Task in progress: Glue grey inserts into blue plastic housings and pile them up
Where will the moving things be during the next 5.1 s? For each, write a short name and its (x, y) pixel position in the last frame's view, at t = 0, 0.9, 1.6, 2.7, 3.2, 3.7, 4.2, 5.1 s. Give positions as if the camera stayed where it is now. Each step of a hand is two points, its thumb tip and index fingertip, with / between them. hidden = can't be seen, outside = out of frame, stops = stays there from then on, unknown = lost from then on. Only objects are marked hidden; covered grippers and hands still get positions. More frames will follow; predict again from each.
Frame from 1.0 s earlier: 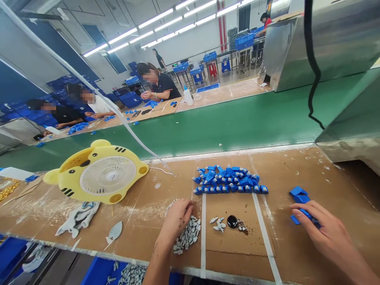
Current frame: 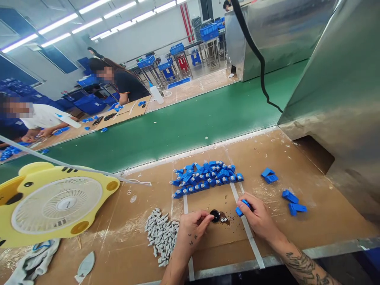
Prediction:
blue plastic housing: (243, 207) (244, 209) (236, 212) (181, 182) hidden hidden hidden hidden
blue plastic housing: (271, 179) (271, 179) (271, 179) (271, 179) (272, 179) (270, 181) (271, 179) (249, 216)
small grey insert: (212, 217) (217, 216) (228, 217) hidden hidden hidden hidden hidden
left hand: (212, 211)/(211, 221) (211, 219)/(216, 219) (224, 219)/(230, 221) (177, 185)/(182, 188) (164, 221)/(169, 219) (163, 211)/(170, 211) (169, 216)/(175, 213) (179, 218)/(182, 217)
right hand: (235, 201)/(238, 211) (236, 197)/(240, 209) (226, 201)/(231, 214) (274, 187)/(275, 195) (266, 179)/(261, 173) (262, 179)/(258, 175) (266, 180)/(262, 177) (241, 210)/(242, 219)

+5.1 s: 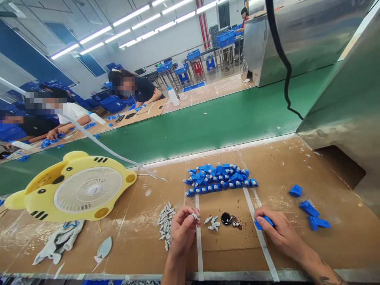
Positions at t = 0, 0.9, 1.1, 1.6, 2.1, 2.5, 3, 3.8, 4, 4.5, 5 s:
blue plastic housing: (264, 222) (261, 222) (260, 223) (253, 218) (248, 218) (194, 182) hidden hidden hidden hidden hidden
blue plastic housing: (296, 191) (296, 191) (296, 191) (296, 191) (296, 191) (293, 191) (290, 191) (273, 211) (274, 207) (266, 208) (250, 208)
small grey insert: (195, 217) (223, 220) (223, 221) (240, 223) (239, 221) hidden hidden hidden hidden hidden hidden
small grey insert: hidden hidden hidden hidden hidden hidden hidden (173, 202) (175, 202) (176, 205) (223, 218)
left hand: (193, 214)/(195, 214) (221, 219)/(225, 223) (221, 218)/(224, 224) (235, 224)/(237, 226) (236, 222)/(241, 226) (195, 180)/(198, 182) (179, 192)/(183, 192) (173, 204)/(175, 205) (175, 202)/(179, 203) (176, 200)/(177, 211) (222, 215)/(220, 224)
right hand: (255, 215)/(255, 225) (252, 215)/(254, 226) (251, 215)/(254, 227) (247, 205)/(244, 220) (240, 205)/(241, 220) (274, 196)/(270, 194) (284, 191)/(281, 188) (260, 206)/(257, 205) (259, 204)/(256, 205) (253, 204)/(252, 209) (239, 209)/(238, 214)

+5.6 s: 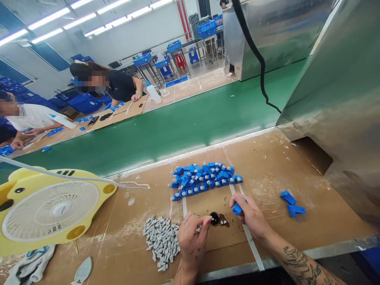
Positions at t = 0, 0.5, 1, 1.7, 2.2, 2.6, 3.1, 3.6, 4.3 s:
blue plastic housing: (239, 207) (228, 212) (224, 209) (221, 192) (224, 177) hidden hidden hidden hidden
blue plastic housing: (288, 198) (288, 198) (288, 198) (288, 198) (288, 198) (287, 196) (271, 188) (242, 208) (243, 202)
small grey insert: (210, 219) (221, 215) (216, 201) (212, 189) hidden hidden hidden hidden hidden
small grey insert: hidden hidden hidden hidden (181, 224) (191, 222) (203, 219) (205, 219) (212, 221)
left hand: (206, 216)/(209, 223) (221, 213)/(224, 220) (216, 205)/(218, 214) (166, 199)/(173, 203) (187, 225)/(189, 220) unknown
right hand: (231, 193)/(232, 208) (226, 196)/(223, 212) (223, 199)/(220, 211) (217, 194)/(215, 189) (219, 173)/(217, 172) (292, 198)/(286, 193) (264, 187)/(264, 188) (233, 201)/(234, 209) (235, 196)/(239, 205)

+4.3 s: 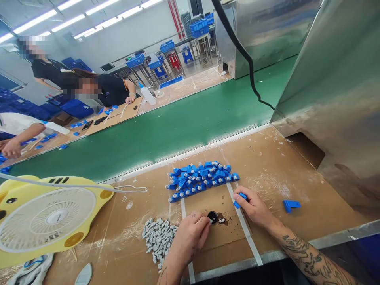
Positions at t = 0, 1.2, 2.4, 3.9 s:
blue plastic housing: (240, 200) (227, 207) hidden hidden
blue plastic housing: (292, 206) (292, 206) (259, 202) (236, 205)
small grey insert: (210, 220) (220, 213) hidden hidden
left hand: (206, 219)/(209, 228) (217, 215)/(223, 220) (153, 224)/(158, 221) (201, 221)/(208, 224)
right hand: (232, 194)/(237, 203) (217, 198)/(223, 209) (253, 203)/(253, 204) (228, 206)/(228, 208)

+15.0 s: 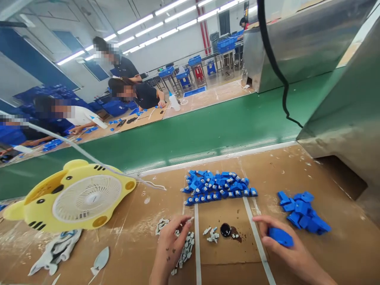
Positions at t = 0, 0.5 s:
blue plastic housing: (280, 237) (260, 237)
left hand: (189, 219)/(192, 219) (218, 228)/(224, 232)
right hand: (258, 231)/(251, 224) (246, 234)/(251, 244)

